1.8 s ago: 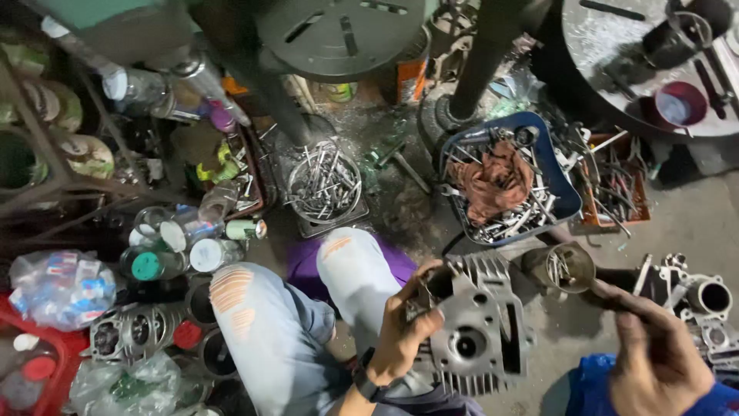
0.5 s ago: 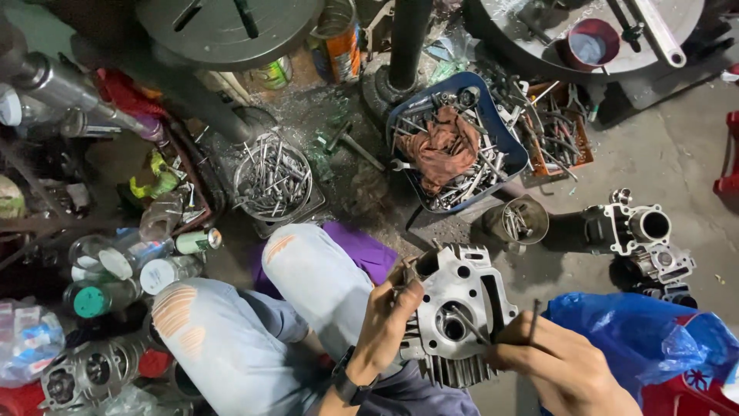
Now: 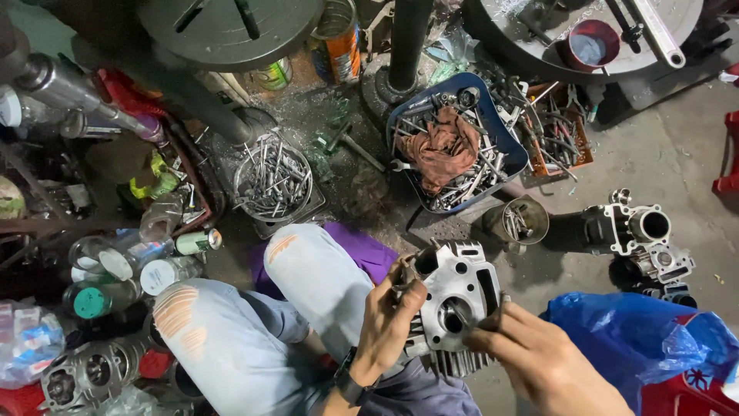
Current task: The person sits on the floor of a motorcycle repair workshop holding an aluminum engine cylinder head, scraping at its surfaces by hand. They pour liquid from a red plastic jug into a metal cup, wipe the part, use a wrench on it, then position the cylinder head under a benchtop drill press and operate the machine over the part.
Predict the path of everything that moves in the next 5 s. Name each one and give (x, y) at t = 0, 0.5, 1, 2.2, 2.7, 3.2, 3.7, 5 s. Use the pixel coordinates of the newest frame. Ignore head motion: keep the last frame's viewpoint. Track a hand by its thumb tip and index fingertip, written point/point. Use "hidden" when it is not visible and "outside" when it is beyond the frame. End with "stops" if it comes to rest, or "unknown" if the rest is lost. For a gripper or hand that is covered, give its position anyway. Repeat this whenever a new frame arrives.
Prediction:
finned aluminum cylinder head: (448, 307) (443, 295) (440, 287) (435, 285) (438, 296) (445, 302) (443, 298) (449, 301)
thin steel engine valve: (503, 310) (512, 295) (520, 282) hidden (556, 284) (562, 271) hidden (527, 252)
thin steel engine valve: (464, 320) (467, 319) (469, 318) (445, 305) (448, 314) (456, 324) hidden hidden
left hand: (418, 288)/(424, 282) (410, 284)/(408, 250) (426, 304)/(393, 243) (428, 293)/(396, 245) (427, 300)/(403, 248) (444, 315)/(411, 254) (456, 326)/(418, 261) (462, 343)/(429, 271)
right hand: (496, 357)/(474, 332) (503, 364)/(480, 342) (494, 325)/(486, 322) (471, 310)/(480, 292) (495, 299)/(498, 277) (483, 295)/(499, 285) (488, 282)/(485, 274) (499, 311)/(506, 303)

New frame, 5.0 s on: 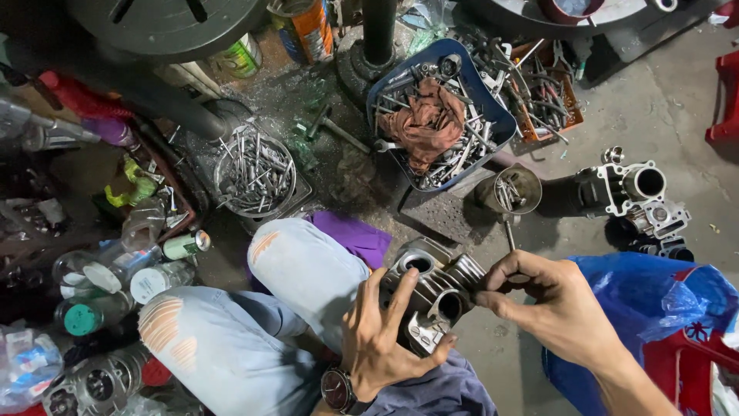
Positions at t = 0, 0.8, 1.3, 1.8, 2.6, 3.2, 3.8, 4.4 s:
finned aluminum cylinder head: (432, 296) (437, 343) (424, 343) (430, 355) (420, 266) (410, 268) (410, 282) (420, 261)
thin steel engine valve: (510, 237) (590, 217) (558, 222) (555, 219) (425, 277) (414, 280) (415, 290) hidden
left hand: (449, 337)/(409, 267) (394, 315)/(415, 274) (377, 325)/(405, 303) (395, 358)/(431, 305) (376, 248)/(391, 250) (381, 254)/(386, 244) (384, 264)/(378, 236) (413, 257)/(397, 234)
right hand: (485, 301)/(492, 292) (557, 256)/(541, 219) (556, 270)/(544, 246) (551, 266)/(541, 239) (455, 295)/(441, 283) (446, 297)/(423, 289) (422, 300)/(434, 218) (416, 303)/(446, 217)

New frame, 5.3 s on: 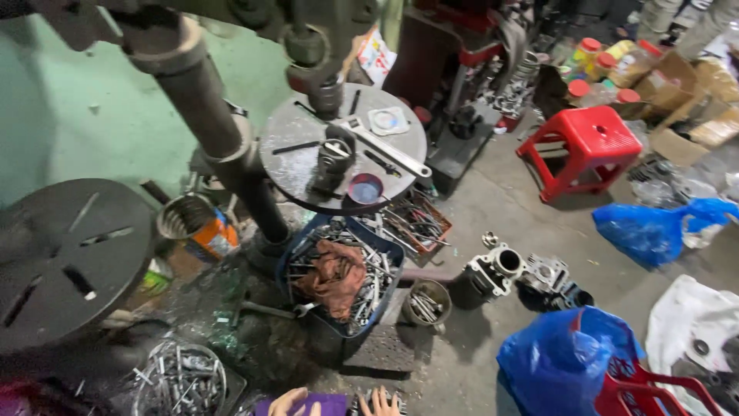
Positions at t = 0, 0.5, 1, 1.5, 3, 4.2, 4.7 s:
small red cup: (365, 190) (365, 190) (343, 241) (259, 356) outside hidden hidden

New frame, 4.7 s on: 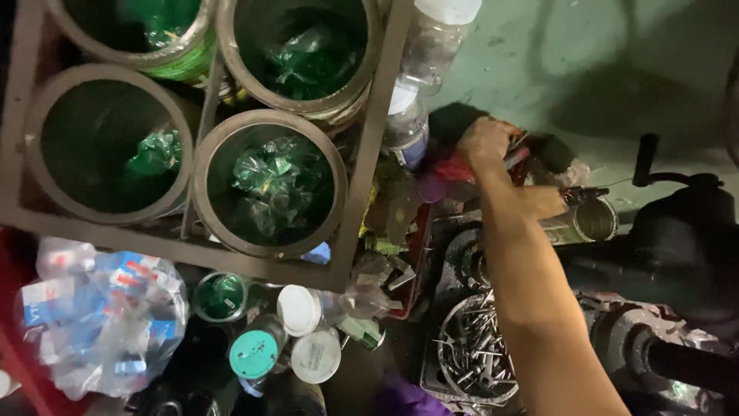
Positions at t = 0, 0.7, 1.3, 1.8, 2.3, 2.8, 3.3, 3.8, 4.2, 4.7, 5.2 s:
red plastic jug: (457, 165) (468, 278) outside outside outside outside outside outside outside outside outside
right hand: (473, 136)/(486, 129) (484, 208)/(490, 200) outside outside outside outside outside outside outside outside outside

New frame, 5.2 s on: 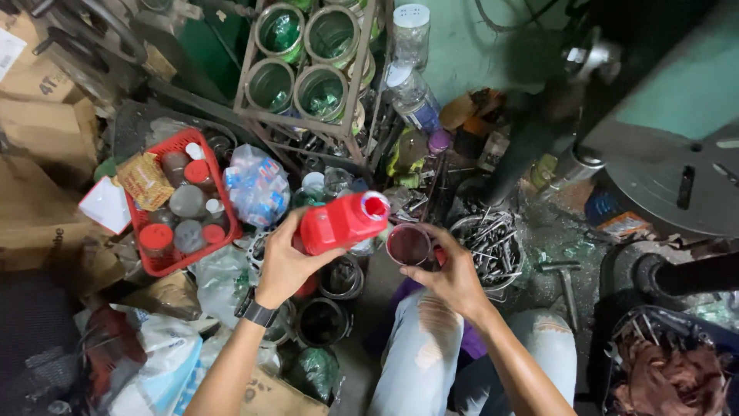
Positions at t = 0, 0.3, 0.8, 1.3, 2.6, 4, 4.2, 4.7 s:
small red cup: (409, 246) (418, 243) (409, 235) (401, 238) (402, 238) (390, 238) (388, 237) (384, 233)
red plastic jug: (341, 223) (335, 228) (350, 254) (347, 259) (352, 262) stops
red screw cap: (440, 257) (442, 252) (445, 245) (439, 247) (440, 246) (432, 243) (430, 240) (426, 237)
left hand: (342, 250)/(319, 213) (343, 249)/(318, 221) (352, 274)/(331, 248) (352, 280)/(328, 251) (356, 282)/(332, 254) (360, 284)/(333, 256) stops
right hand: (405, 272)/(419, 226) (412, 270)/(428, 224) (409, 264)/(421, 218) (406, 265)/(415, 218) (405, 266)/(414, 221) (403, 264)/(401, 217) (402, 263)/(400, 215) (402, 261)/(395, 211)

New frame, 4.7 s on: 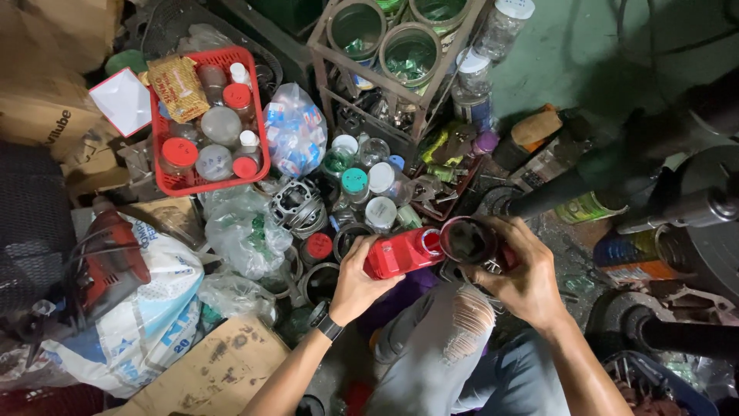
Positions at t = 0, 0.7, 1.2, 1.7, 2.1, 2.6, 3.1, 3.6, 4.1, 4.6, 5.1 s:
small red cup: (469, 240) (463, 236) (461, 235) (464, 231) (466, 228) (471, 230) (468, 227) (459, 228) stops
red plastic jug: (402, 253) (403, 254) (403, 253) (402, 252) (400, 250) (397, 248) (398, 248) (400, 249) (402, 248) (401, 247) (371, 233)
red screw cap: (509, 257) (502, 252) (499, 251) (503, 247) (497, 248) (500, 250) (502, 246) (494, 248) (494, 245) (493, 243) (487, 246)
left hand: (402, 277)/(381, 238) (402, 277)/(382, 239) (402, 277)/(382, 239) (402, 275)/(381, 238) (398, 272)/(380, 235) (397, 271)/(379, 236) (397, 271)/(379, 238) (400, 272)/(379, 234) (400, 273)/(379, 234) (399, 272)/(377, 233) (381, 253)/(359, 227)
right hand: (469, 272)/(482, 217) (466, 269)/(477, 212) (465, 266)/(472, 211) (462, 262)/(477, 208) (457, 256)/(474, 211) (461, 256)/(480, 212) (458, 256)/(477, 209) (457, 260)/(472, 205) (453, 257)/(465, 205) (448, 257)/(466, 206) (454, 254)/(470, 213)

